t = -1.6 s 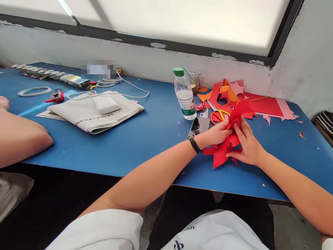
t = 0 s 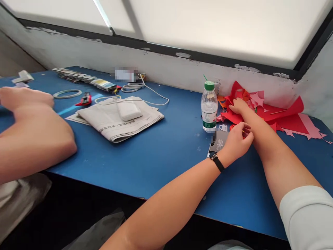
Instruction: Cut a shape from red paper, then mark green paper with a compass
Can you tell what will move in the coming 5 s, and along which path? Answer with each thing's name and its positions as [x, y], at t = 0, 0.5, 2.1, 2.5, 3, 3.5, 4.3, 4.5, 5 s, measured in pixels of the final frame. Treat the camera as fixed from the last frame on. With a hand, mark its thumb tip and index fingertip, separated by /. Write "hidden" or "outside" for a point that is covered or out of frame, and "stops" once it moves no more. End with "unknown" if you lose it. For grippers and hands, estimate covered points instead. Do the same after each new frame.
red paper sheet: [281, 115] [298, 121] [281, 115] [277, 111] [278, 110] [267, 107] stops
green paper sheet: hidden hidden [298, 124] [298, 124] [300, 119] [295, 109] stops
left hand: [252, 134]/[251, 132] [251, 136]/[252, 137] [277, 122]/[274, 117] [276, 123]/[273, 120] [279, 123]/[273, 120] [273, 117]/[267, 116] [271, 119]/[267, 118] stops
right hand: [229, 106]/[232, 102] [262, 109]/[263, 107] [301, 123]/[294, 128] [295, 127]/[293, 130] [290, 129]/[292, 126] [287, 130]/[286, 128] [274, 116]/[274, 119] stops

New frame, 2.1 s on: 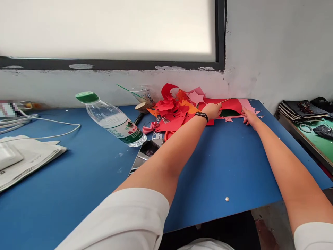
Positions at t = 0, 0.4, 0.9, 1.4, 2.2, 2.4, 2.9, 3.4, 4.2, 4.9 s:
red paper sheet: [227, 105] [222, 102] [222, 101] [212, 101] stops
green paper sheet: [229, 112] [229, 112] [232, 105] [227, 97] [224, 97] stops
left hand: [223, 113]/[220, 108] [222, 114]/[220, 112] [225, 113]/[221, 112] [219, 109]/[215, 110] [218, 111]/[216, 112] [219, 111]/[217, 112] [219, 110]/[216, 112] [219, 110]/[217, 112] [219, 110]/[217, 112] [216, 110]/[219, 111]
right hand: [242, 107]/[241, 113] [239, 112]/[240, 116] [234, 116]/[238, 112] [232, 118]/[233, 116] [220, 108]/[222, 110] [220, 108]/[222, 110] [218, 109]/[222, 110] [220, 107]/[223, 109] [221, 106]/[224, 107] [227, 107]/[226, 102]

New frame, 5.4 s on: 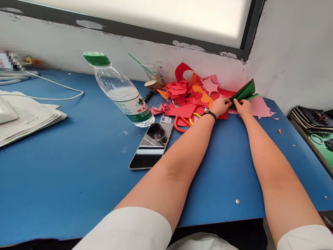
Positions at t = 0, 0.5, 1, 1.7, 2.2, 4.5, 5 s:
red paper sheet: [226, 92] [225, 92] [226, 92] [226, 92] [224, 93] [226, 94] [238, 99]
green paper sheet: [246, 92] [244, 90] [246, 91] [246, 91] [243, 87] [245, 94] [228, 101]
left hand: [231, 104]/[231, 106] [232, 100]/[230, 106] [233, 101]/[230, 107] [233, 101]/[231, 107] [233, 101]/[230, 106] [226, 104]/[230, 102] [237, 111]/[234, 107]
right hand: [234, 99]/[236, 105] [235, 97]/[236, 103] [236, 95]/[237, 103] [236, 98]/[238, 104] [236, 99]/[238, 103] [243, 98]/[243, 102] unknown

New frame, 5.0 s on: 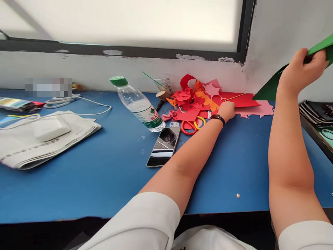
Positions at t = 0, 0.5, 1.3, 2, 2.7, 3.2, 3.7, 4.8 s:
red paper sheet: [238, 100] [240, 106] stops
green paper sheet: [227, 103] [191, 120] [214, 126] [213, 125] [216, 121] [216, 126] [220, 129] [222, 132]
green paper sheet: hidden [191, 120] [217, 121] [213, 119] [218, 116] [216, 126] [220, 129] [222, 132]
left hand: [238, 111]/[235, 108] [197, 107]/[203, 124] [188, 141]/[181, 121] [176, 134]/[176, 125] [187, 135]/[179, 115] [176, 130]/[179, 127] [178, 138]/[182, 127] [156, 134]/[176, 134]

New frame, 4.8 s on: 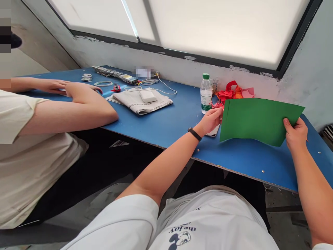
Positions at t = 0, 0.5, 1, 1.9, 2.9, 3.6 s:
green paper sheet: [258, 121] [259, 120] [255, 125] [252, 129] [249, 129] [247, 126]
green paper sheet: [258, 121] [259, 120] [257, 124] [254, 128] [251, 128] [253, 126]
left hand: [222, 108]/[227, 113] [230, 127]/[232, 117] [239, 146]/[246, 123] [241, 156]/[245, 127] [239, 162]/[244, 125] [243, 155]/[245, 137]
right hand: [283, 119]/[286, 116] [281, 120]/[285, 118] [253, 136]/[254, 130] [244, 154]/[246, 138] [245, 147]/[244, 139] [239, 144]/[246, 134]

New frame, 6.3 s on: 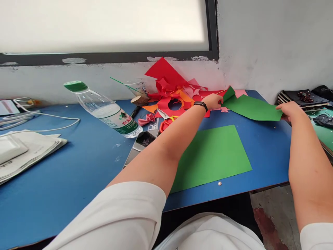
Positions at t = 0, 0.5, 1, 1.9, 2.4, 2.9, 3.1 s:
red paper sheet: [214, 94] [217, 92] [220, 90] [220, 86] [220, 86] [217, 100] [217, 100]
green paper sheet: hidden [244, 108] [240, 106] [232, 100] [227, 97] [233, 98] [233, 98]
left hand: [218, 105]/[222, 104] [220, 100]/[218, 96] [214, 102]/[216, 101] [209, 96]/[214, 96] [210, 100]/[213, 100] [208, 112]/[209, 109] [196, 119]/[201, 114]

